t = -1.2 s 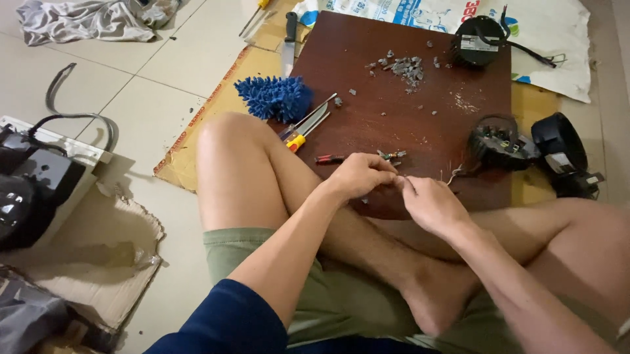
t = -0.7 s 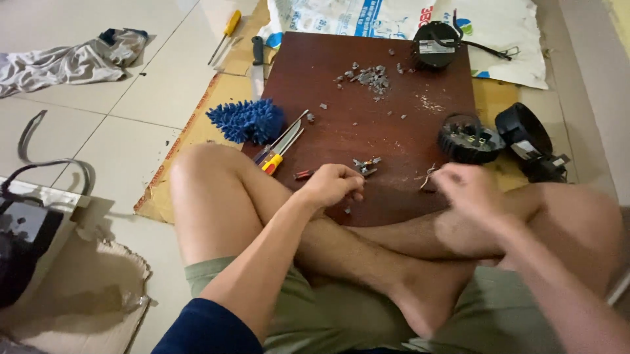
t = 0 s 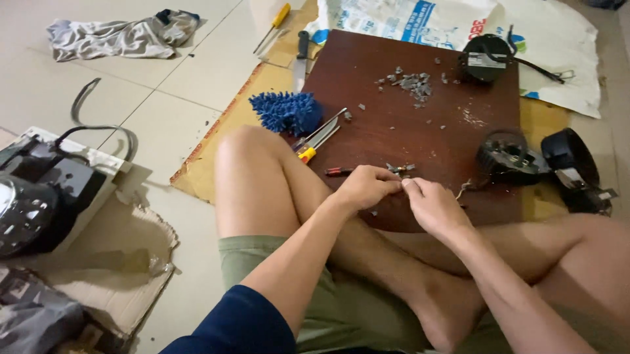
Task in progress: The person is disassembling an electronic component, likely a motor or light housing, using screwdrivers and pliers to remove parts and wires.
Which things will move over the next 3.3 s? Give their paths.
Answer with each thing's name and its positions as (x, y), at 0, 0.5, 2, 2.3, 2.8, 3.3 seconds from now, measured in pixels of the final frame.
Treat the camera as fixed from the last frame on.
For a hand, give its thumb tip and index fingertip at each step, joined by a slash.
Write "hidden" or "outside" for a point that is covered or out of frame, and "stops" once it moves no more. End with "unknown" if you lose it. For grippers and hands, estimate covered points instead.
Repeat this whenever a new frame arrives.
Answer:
small coil component: (403, 181) hidden (409, 190) (393, 173) (396, 177) (388, 168)
thin copper wire strand: (445, 178) (415, 181) (469, 260) (429, 196) (488, 204) (423, 194)
left hand: (404, 186)/(403, 182) (394, 178)/(394, 177) (408, 194)/(405, 186) (382, 163)/(379, 159) (388, 171)/(387, 168) (380, 158)/(376, 156)
right hand: (407, 182)/(402, 182) (442, 176)/(436, 192) (411, 199)/(412, 192) (456, 211)/(450, 221) (620, 145)/(618, 152) (429, 225)/(437, 201)

